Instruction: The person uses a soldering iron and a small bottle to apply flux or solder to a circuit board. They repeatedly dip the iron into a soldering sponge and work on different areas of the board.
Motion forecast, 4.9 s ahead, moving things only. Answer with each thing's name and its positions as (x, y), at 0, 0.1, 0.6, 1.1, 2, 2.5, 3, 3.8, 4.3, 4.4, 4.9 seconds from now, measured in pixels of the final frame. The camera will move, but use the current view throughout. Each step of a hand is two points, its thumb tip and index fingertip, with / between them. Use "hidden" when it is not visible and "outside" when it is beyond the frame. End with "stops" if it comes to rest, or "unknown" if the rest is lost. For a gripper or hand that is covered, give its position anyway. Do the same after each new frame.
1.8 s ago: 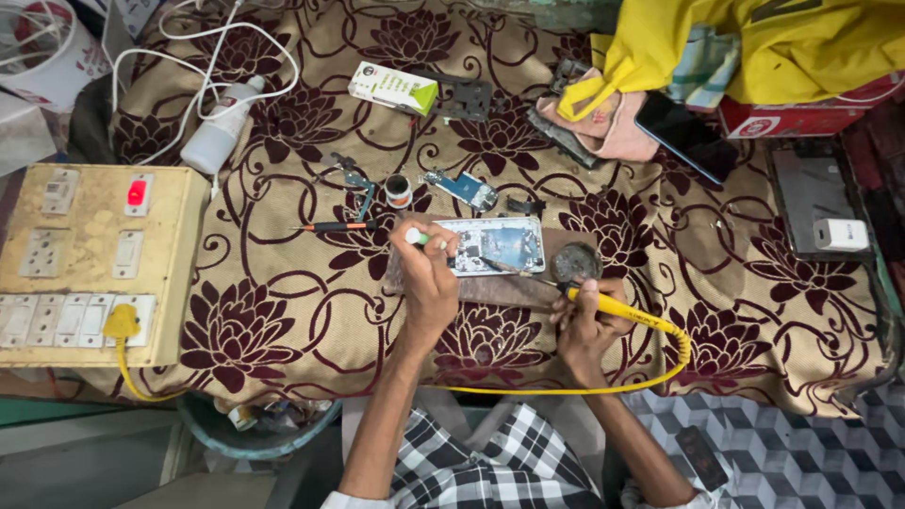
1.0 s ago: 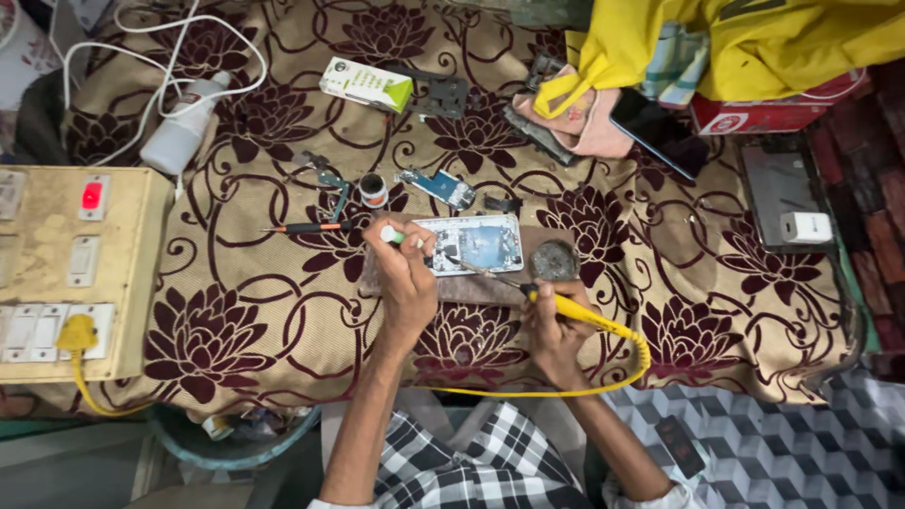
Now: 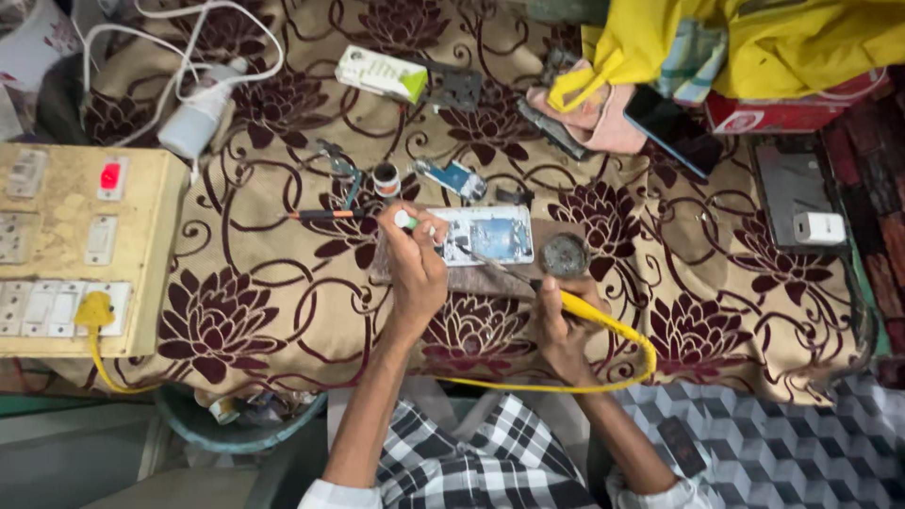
yellow soldering iron: (557, 296) (554, 299) (556, 300) (557, 300) (560, 302) (577, 292) stops
left hand: (422, 222)/(419, 216) (419, 224)/(420, 217) (414, 220)/(417, 213) (417, 221)/(417, 217) (416, 223)/(417, 216) (420, 224)/(419, 220) (420, 225)/(421, 220) (418, 225)/(420, 222) (415, 212)/(414, 205) (410, 208)/(414, 199) (416, 221)/(419, 207)
right hand: (549, 284)/(553, 293) (545, 284)/(549, 293) (548, 285)/(552, 295) (548, 284)/(554, 295) (555, 288)/(560, 301) (573, 274)/(572, 284) (570, 274)/(571, 287) (571, 277)/(571, 294) (578, 268)/(578, 283) stops

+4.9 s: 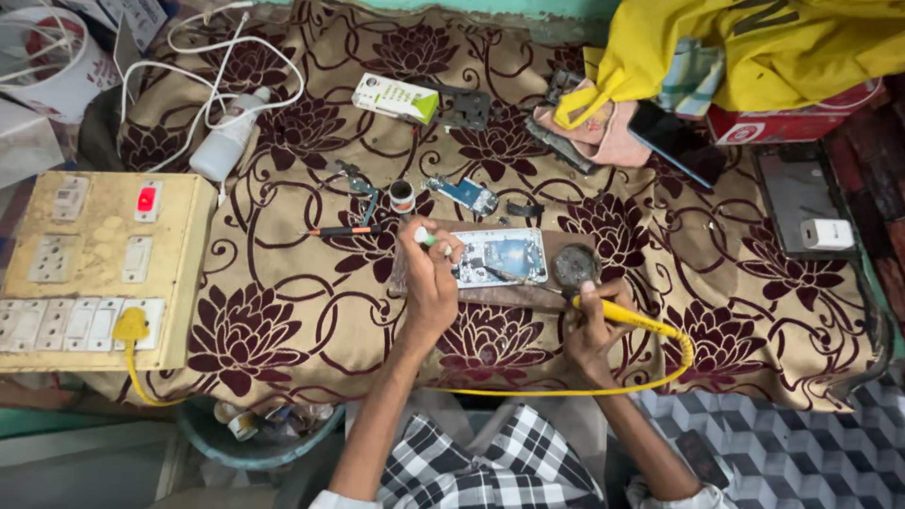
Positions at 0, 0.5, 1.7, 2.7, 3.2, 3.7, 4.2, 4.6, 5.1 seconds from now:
yellow soldering iron: (595, 305) (597, 306) (595, 315) (593, 307) (588, 310) (592, 316) (594, 310) (557, 333) (570, 311)
right hand: (591, 286)/(593, 300) (593, 285)/(592, 298) (590, 293)/(591, 311) (588, 286)/(587, 302) (587, 288)/(585, 304) (590, 291)/(588, 309) (590, 288)/(588, 302) (546, 313)/(561, 323) (556, 317)/(572, 299)

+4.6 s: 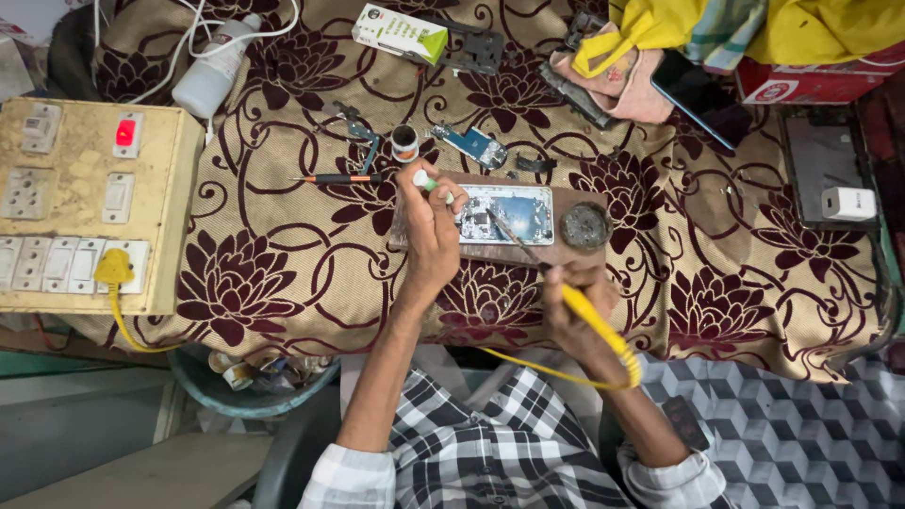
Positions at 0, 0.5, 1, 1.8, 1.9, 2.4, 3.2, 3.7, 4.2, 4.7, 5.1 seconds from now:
yellow soldering iron: (564, 291) (581, 268) (600, 265) stops
right hand: (554, 269)/(569, 280) (566, 274)/(583, 255) (601, 264)/(610, 256) (603, 250)/(609, 252) (605, 250)/(610, 254) (609, 253)/(612, 259) (604, 244)/(609, 254) (605, 243)/(608, 254) (602, 247)/(604, 260) (610, 246)/(611, 261) (610, 245)/(611, 257)

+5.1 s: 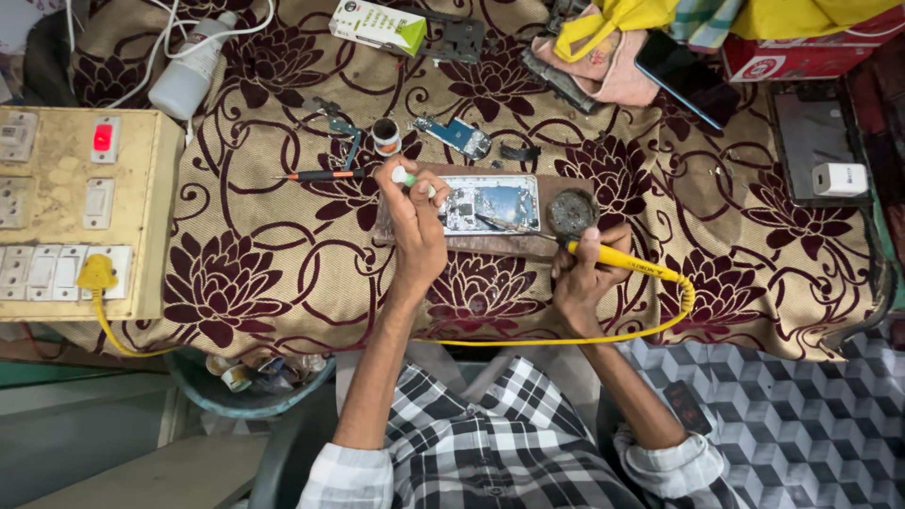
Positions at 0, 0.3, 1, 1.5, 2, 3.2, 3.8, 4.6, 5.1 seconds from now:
yellow soldering iron: (591, 252) (591, 246) (581, 240) (574, 244) (589, 249) (593, 255) (596, 247) (592, 239) (578, 246)
right hand: (594, 231)/(597, 243) (593, 228)/(594, 242) (579, 225)/(583, 242) (569, 226)/(572, 239) (591, 227)/(591, 241) (597, 232)/(595, 248) (597, 226)/(596, 242) (597, 219)/(592, 238) (577, 226)/(573, 242)

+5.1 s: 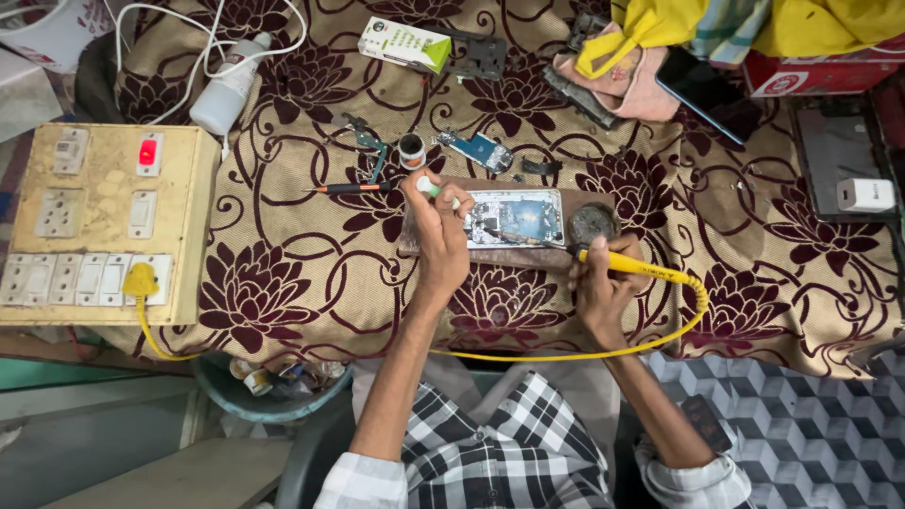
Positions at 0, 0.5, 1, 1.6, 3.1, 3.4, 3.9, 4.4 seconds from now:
yellow soldering iron: (601, 259) (609, 257) (624, 264) (621, 261) (610, 273) (612, 274) (605, 275) (609, 263)
left hand: (442, 187)/(444, 179) (447, 191)/(447, 179) (450, 202)/(448, 177) (449, 197)/(446, 178) (455, 201)/(454, 180) stops
right hand: (600, 240)/(596, 255) (600, 256)/(610, 244) (621, 249)/(619, 248) (619, 249)/(621, 248) (608, 254)/(613, 266) (605, 253)/(613, 268) (602, 254)/(605, 271) (588, 265)/(610, 251)

